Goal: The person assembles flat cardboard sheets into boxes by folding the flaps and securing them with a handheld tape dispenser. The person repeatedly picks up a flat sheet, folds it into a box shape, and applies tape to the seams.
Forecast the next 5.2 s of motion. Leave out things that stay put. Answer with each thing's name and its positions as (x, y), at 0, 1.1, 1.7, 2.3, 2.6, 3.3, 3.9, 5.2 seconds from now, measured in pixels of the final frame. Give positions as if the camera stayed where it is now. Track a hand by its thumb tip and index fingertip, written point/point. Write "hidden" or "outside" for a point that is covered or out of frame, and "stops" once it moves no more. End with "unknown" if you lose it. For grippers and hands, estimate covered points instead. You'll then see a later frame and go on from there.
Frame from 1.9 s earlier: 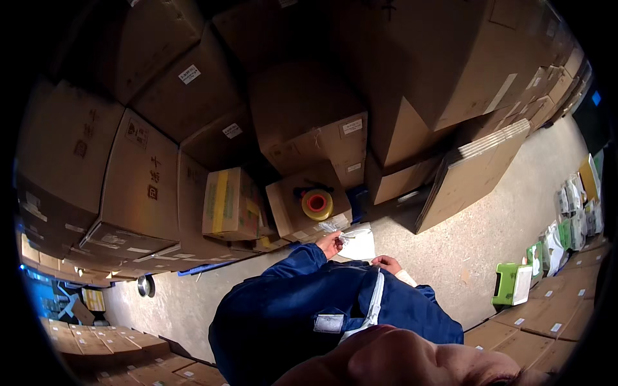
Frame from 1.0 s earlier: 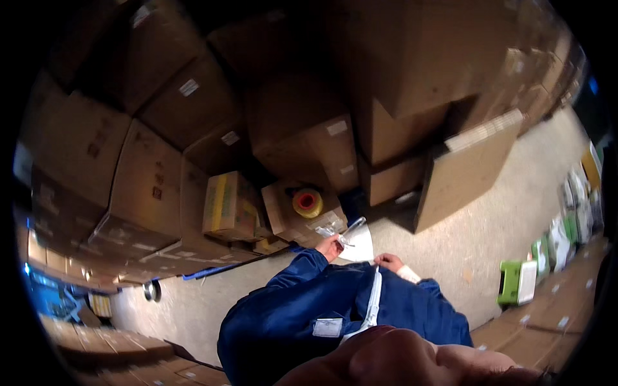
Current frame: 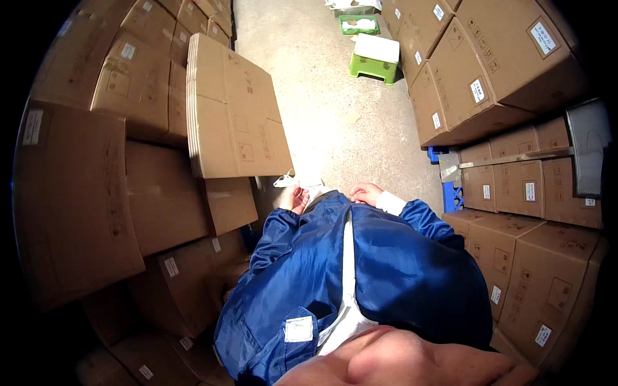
crumpled clear tape scrap: (288, 181) (322, 101) (281, 20) (299, 33) stops
brown cardboard box with red print: (241, 116) (241, 116) (241, 116) (234, 95) (239, 92) (265, 71) (282, 143) (236, 314)
left hand: (295, 183)/(299, 186) (319, 93)/(323, 96) (283, 28)/(277, 32) (220, 97)/(200, 100) (223, 89)/(210, 91) (250, 83)/(244, 90) (427, 224)/(415, 230) outside
right hand: (353, 197)/(350, 195) (363, 110)/(363, 110) (359, 84)/(356, 85) (334, 68)/(332, 71) (329, 65)/(325, 67) (320, 34)/(324, 36) (241, 65)/(248, 71) (243, 104)/(232, 94)

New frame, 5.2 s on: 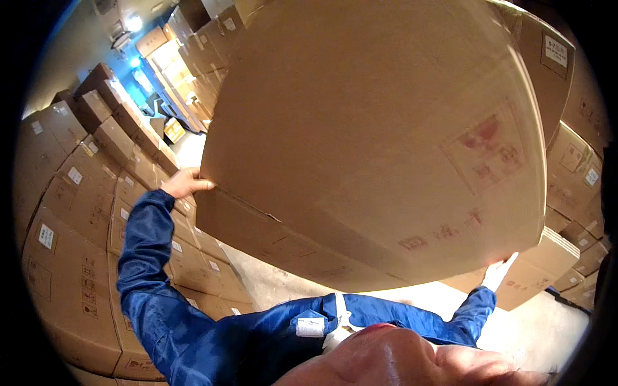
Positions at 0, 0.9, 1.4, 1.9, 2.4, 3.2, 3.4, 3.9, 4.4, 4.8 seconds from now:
brown cardboard box with red print: (372, 150) (381, 219) (366, 235) (391, 268) (410, 291) (401, 296) (406, 282) (408, 278) (401, 286) (403, 288)
left hand: (210, 187)/(214, 178) (274, 249)/(276, 242) (292, 231)/(295, 227) (354, 256)/(358, 254) (332, 281)/(345, 278) (332, 255)/(331, 252) (346, 240)/(343, 237) (367, 249)/(370, 239) (333, 272)/(343, 255) (386, 314)/(375, 291)
right hand: (503, 258)/(514, 253) (454, 199)/(455, 199) (409, 212)/(426, 214) (366, 265)/(374, 264) (456, 314)/(459, 324) (452, 333)/(460, 332) (438, 347)/(455, 344) (397, 323)/(420, 318) (390, 328)/(400, 314) (388, 327)/(398, 315)

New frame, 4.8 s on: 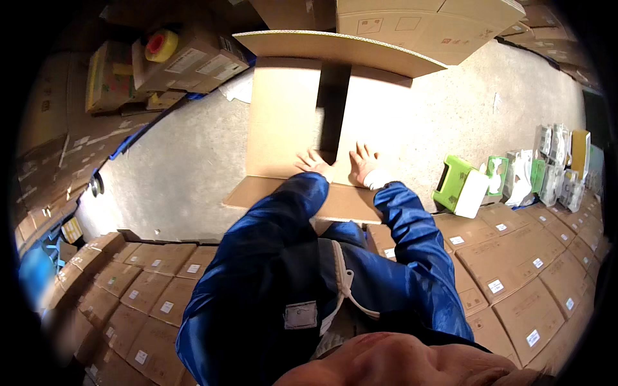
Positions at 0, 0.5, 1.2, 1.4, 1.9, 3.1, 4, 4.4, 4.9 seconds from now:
brown cardboard box with red print: (330, 121) (314, 131) (314, 126) (323, 119) (327, 119) (300, 117) (332, 116) (328, 122) (326, 120)
blue and orange tape dispenser with yellow roll: (161, 45) (161, 45) (161, 45) (161, 45) (161, 45) (165, 44) (305, 108) (319, 115) (295, 127)
left hand: (342, 162)/(307, 149) (347, 161)/(316, 144) (245, 144)/(239, 136) (273, 113)/(259, 107) (285, 119)/(273, 110) (290, 122)/(278, 111) (270, 119)/(259, 115) (268, 118)/(257, 115) (273, 122)/(261, 117)
right hand: (357, 173)/(354, 152) (371, 79)/(376, 62) (353, 127)/(358, 112) (360, 131)/(365, 114) (372, 128)/(374, 112) (187, 31)/(191, 16) (328, 121)/(329, 97) (332, 120)/(341, 103) (311, 132)/(316, 126)

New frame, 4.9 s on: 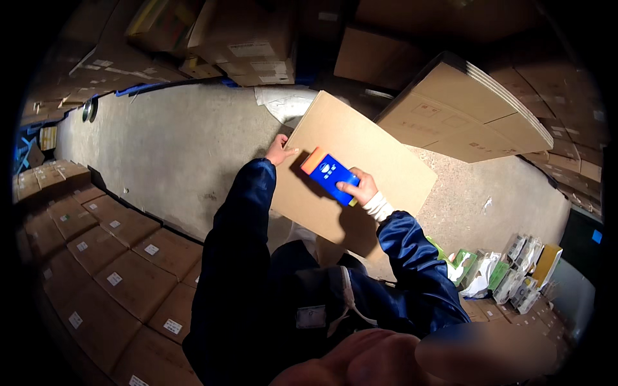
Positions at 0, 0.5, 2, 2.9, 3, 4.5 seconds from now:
blue and orange tape dispenser with yellow roll: (331, 176) (323, 174) (325, 180) (321, 178) (322, 178) (313, 166)
left hand: (297, 150)/(287, 140) (297, 153)/(288, 142) (313, 164)/(321, 164) (314, 165)/(321, 168) (314, 165)/(322, 168) (265, 128)/(264, 130)
right hand: (340, 185)/(344, 179) (331, 181)/(338, 174) (336, 188)/(343, 181) (333, 189)/(339, 177) (333, 189)/(339, 177) (317, 169)/(332, 164)

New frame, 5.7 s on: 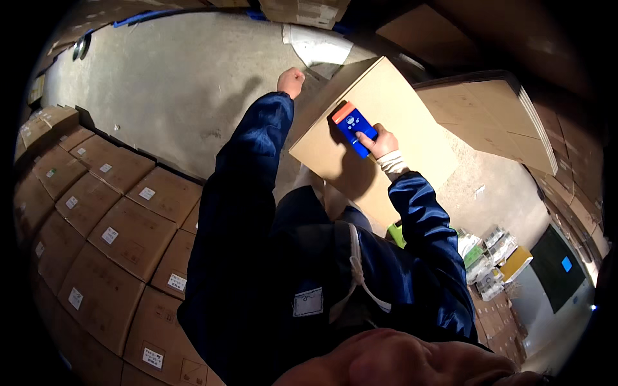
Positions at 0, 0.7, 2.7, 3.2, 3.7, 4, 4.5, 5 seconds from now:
brown cardboard box with red print: (375, 140) (375, 140) (392, 151) (396, 151) (389, 144) (366, 136) (310, 103) (334, 90)
blue and orange tape dispenser with yellow roll: (354, 128) (357, 130) (422, 211) (407, 191) (416, 191) (434, 164) (415, 92) (370, 144)
left hand: (302, 77)/(301, 77) (325, 97)/(326, 93) (397, 164)/(401, 150) (399, 166)/(410, 153) (323, 91)/(304, 80) (270, 116)/(256, 118) (259, 137)/(239, 130) (309, 105)/(308, 95)
right hand: (358, 135)/(373, 132) (363, 134)/(377, 135) (420, 214)/(424, 211) (396, 189)/(400, 189) (413, 190)/(420, 189) (423, 166)/(435, 164) (409, 100)/(424, 100) (378, 163)/(385, 152)

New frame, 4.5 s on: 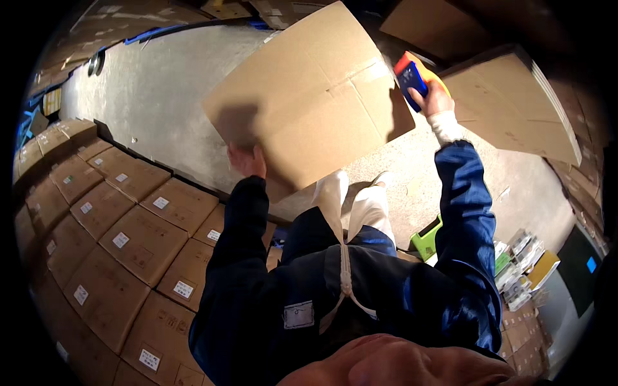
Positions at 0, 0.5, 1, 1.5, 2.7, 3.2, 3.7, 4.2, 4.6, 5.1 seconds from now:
brown cardboard box with red print: (304, 104) (321, 85) (357, 70) (357, 70) (377, 109) (408, 131) (451, 199) (463, 209) (456, 203) (516, 272)
blue and orange tape dispenser with yellow roll: (415, 82) (369, 141) (362, 144) (338, 123) (397, 214) (380, 181) (427, 217) (455, 211) (426, 267) (400, 284)
left hand: (259, 145)/(239, 139) (304, 107)/(303, 98) (332, 113)/(339, 117) (252, 50)/(259, 54) (251, 67)/(246, 60) (274, 59)/(268, 59) (400, 136)/(395, 118) (396, 128)/(385, 115) (390, 156)/(381, 148) (505, 250)/(502, 248)
right hand: (410, 92)/(427, 89) (378, 161)/(387, 149) (381, 168)/(384, 148) (351, 139)/(358, 128) (396, 214)/(404, 209) (371, 176)/(378, 182) (427, 216)/(427, 223) (455, 214)/(455, 216) (428, 267)/(424, 273) (404, 284)/(396, 288)

